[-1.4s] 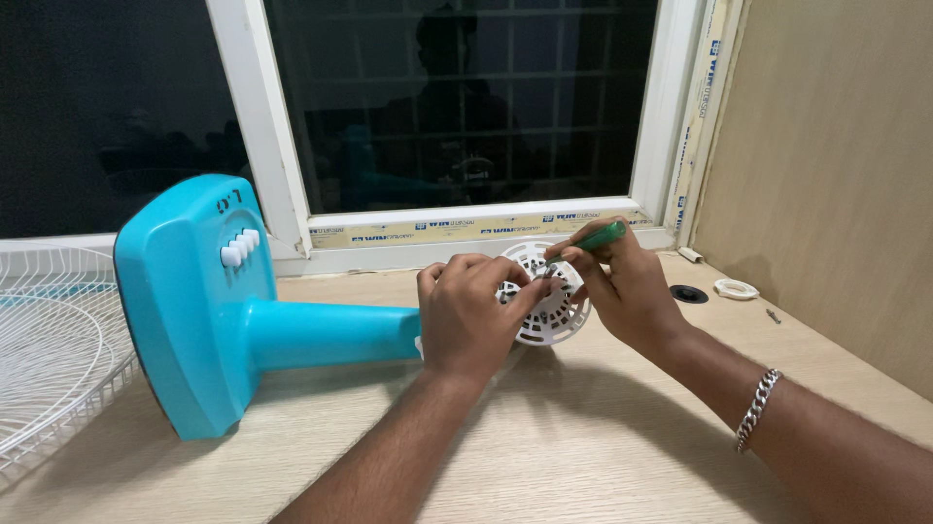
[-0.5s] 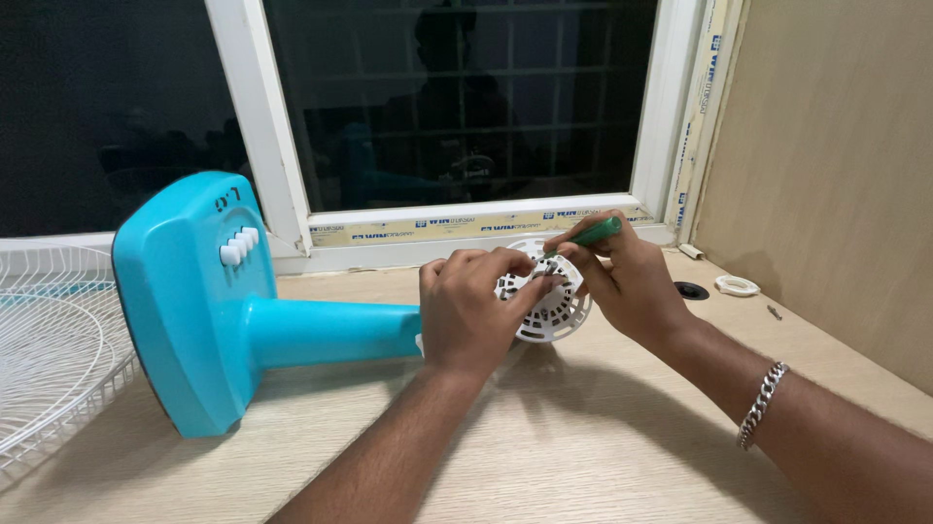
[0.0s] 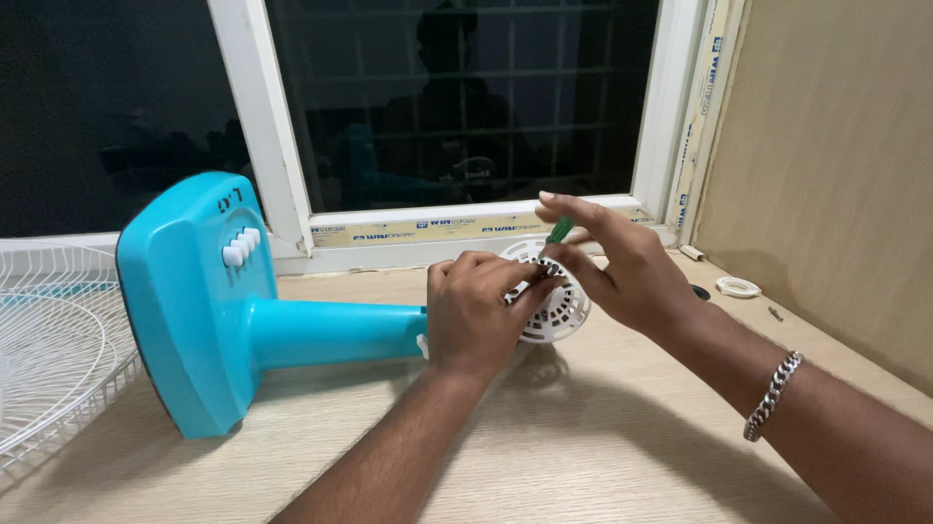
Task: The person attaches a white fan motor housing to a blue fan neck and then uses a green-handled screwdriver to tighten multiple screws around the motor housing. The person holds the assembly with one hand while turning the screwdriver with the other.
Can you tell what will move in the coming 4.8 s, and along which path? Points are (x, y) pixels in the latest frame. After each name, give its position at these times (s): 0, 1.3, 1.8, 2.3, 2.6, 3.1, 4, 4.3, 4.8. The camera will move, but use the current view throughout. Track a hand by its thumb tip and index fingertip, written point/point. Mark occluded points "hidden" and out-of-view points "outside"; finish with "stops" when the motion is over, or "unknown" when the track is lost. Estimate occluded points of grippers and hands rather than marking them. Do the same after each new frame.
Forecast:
green-handled screwdriver: (557, 236) (554, 239) (552, 231) (555, 234) (550, 236) (547, 244) (544, 252) stops
right hand: (555, 246)/(548, 198) (565, 231)/(548, 198) (565, 228)/(546, 193) (554, 237)/(543, 191) (550, 243)/(539, 201) (538, 231)/(527, 201) (551, 243)/(533, 218) (540, 240)/(531, 216) (546, 249)/(531, 223)

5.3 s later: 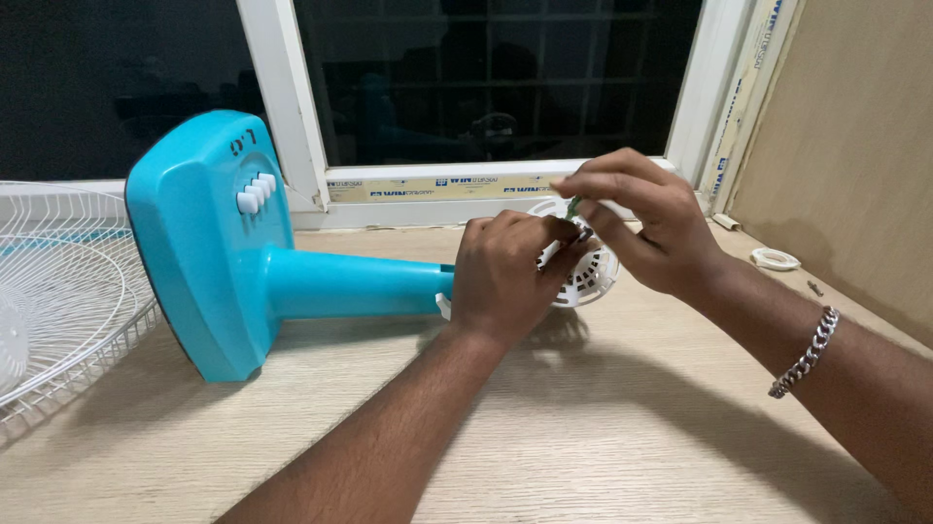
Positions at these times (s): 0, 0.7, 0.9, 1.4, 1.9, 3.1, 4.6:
green-handled screwdriver: (574, 205) (577, 199) (578, 191) (602, 199) (593, 192) hidden (672, 239)
left hand: (590, 249)/(571, 241) (589, 246)/(571, 243) (585, 243)/(573, 235) (584, 242)/(573, 240) (583, 248)/(573, 239) (580, 249)/(557, 221) (546, 310)/(519, 211)
right hand: (578, 206)/(562, 189) (573, 198)/(565, 173) (580, 193)/(570, 158) (563, 203)/(577, 181) (613, 175)/(587, 127) (601, 228)/(596, 265) (674, 190)/(664, 190)

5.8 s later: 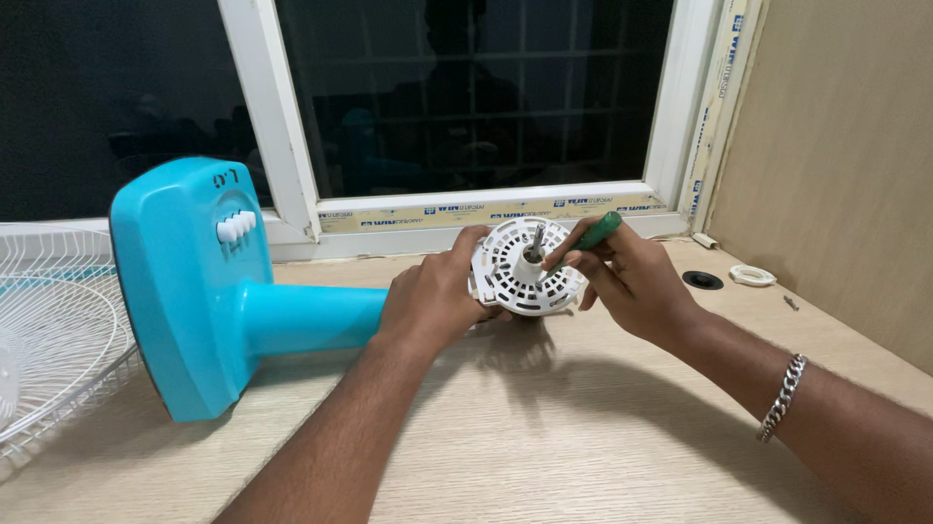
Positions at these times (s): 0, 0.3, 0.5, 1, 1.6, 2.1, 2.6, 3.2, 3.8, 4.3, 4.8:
green-handled screwdriver: (590, 237) (582, 236) (562, 237) (559, 246) (544, 263) (549, 254) (550, 251) (545, 258) (555, 257) stops
right hand: (569, 253)/(566, 248) (563, 263)/(555, 241) (550, 265)/(549, 195) (548, 264)/(529, 233) (549, 254)/(524, 226) (536, 273)/(521, 242) (540, 271)/(519, 239) (544, 266)/(528, 242) (542, 280)/(530, 254) (547, 270)/(532, 232) (541, 270)/(537, 234)

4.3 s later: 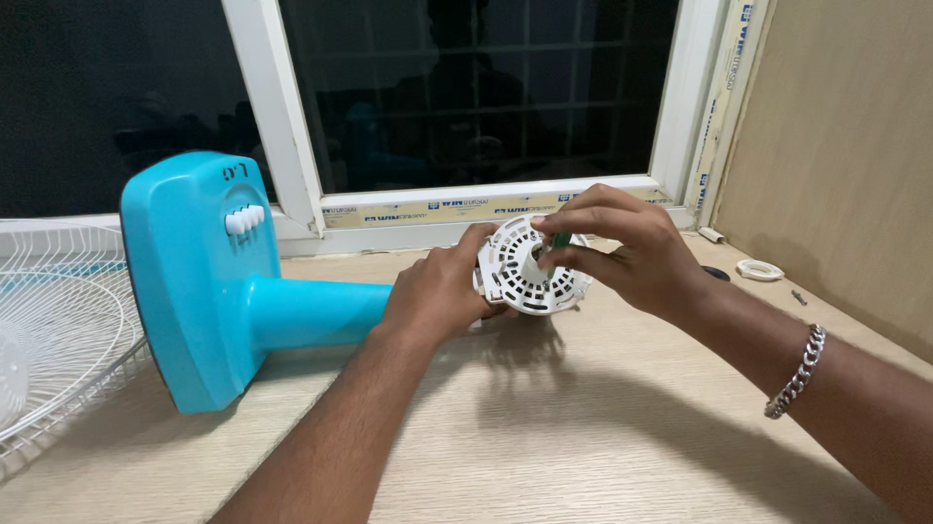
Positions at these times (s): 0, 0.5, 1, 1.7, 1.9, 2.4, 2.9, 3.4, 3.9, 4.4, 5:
green-handled screwdriver: (558, 245) (556, 245) (554, 241) (545, 249) (542, 251) (550, 251) (540, 259) (616, 239) (604, 249) (604, 253) (667, 260)
left hand: (526, 319)/(494, 233) (522, 316)/(493, 231) (514, 315)/(491, 232) (519, 316)/(493, 234) (520, 315)/(494, 234) (523, 318)/(494, 237) (519, 313)/(491, 236) (515, 316)/(491, 234) (532, 348)/(488, 232) (548, 273)/(530, 251) (550, 274)/(541, 255)
right hand: (550, 265)/(536, 226) (545, 265)/(541, 229) (552, 253)/(543, 222) (542, 269)/(526, 237) (536, 271)/(532, 232) (549, 265)/(533, 232) (531, 289)/(532, 247) (596, 232)/(587, 249) (575, 242)/(577, 276) (579, 245)/(581, 276) (649, 274)/(648, 267)

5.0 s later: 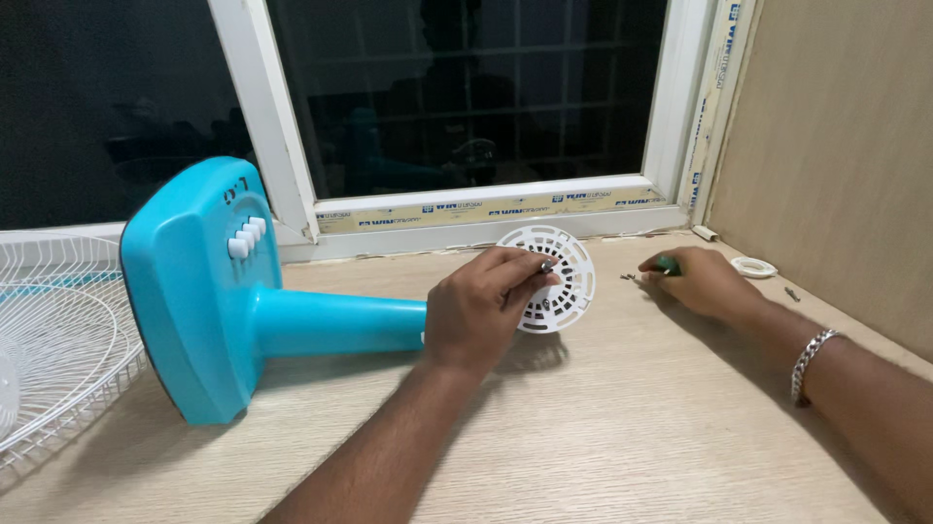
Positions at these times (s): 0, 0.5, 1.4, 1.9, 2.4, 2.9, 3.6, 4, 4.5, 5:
green-handled screwdriver: (666, 265) (654, 273) (669, 280) (664, 271) (648, 258) (636, 260) (622, 280) (617, 282) (677, 229) (635, 216)
right hand: (649, 279)/(647, 272) (649, 289)/(652, 292) (675, 289)/(673, 285) (669, 285)/(662, 282) (626, 267)/(612, 268) (589, 284)/(586, 276) (584, 296)/(586, 280) (579, 298)/(579, 282) (649, 215)/(639, 214) (615, 217)/(607, 216)

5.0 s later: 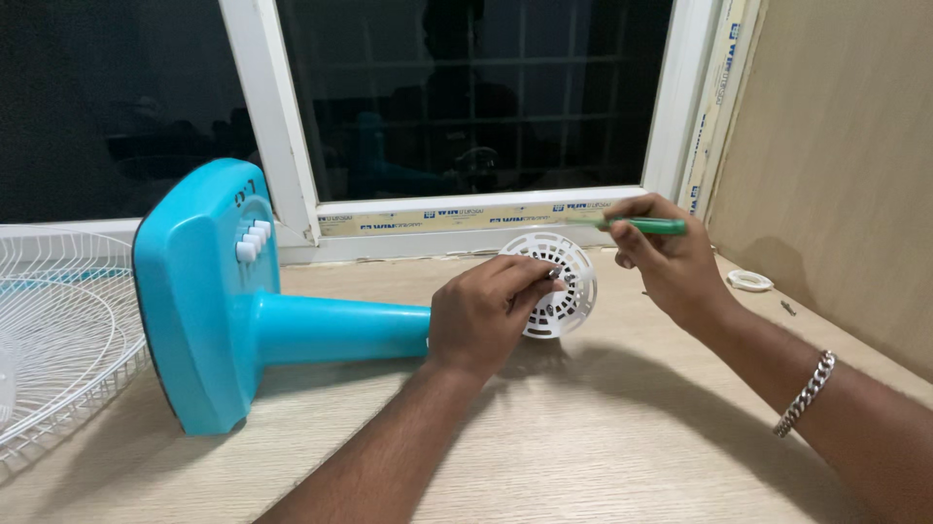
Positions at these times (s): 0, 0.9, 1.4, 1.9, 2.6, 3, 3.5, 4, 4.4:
green-handled screwdriver: (636, 224) (629, 248) (615, 249) (590, 249) (586, 259) (585, 255) (587, 251) (578, 256) (584, 252)
right hand: (616, 225)/(608, 224) (600, 246)/(609, 247) (588, 258)/(597, 228) (602, 241)/(578, 207) (574, 275)/(569, 247) (579, 268)/(577, 240) (581, 261)/(583, 237) (575, 267)/(575, 243) (602, 250)/(578, 225)

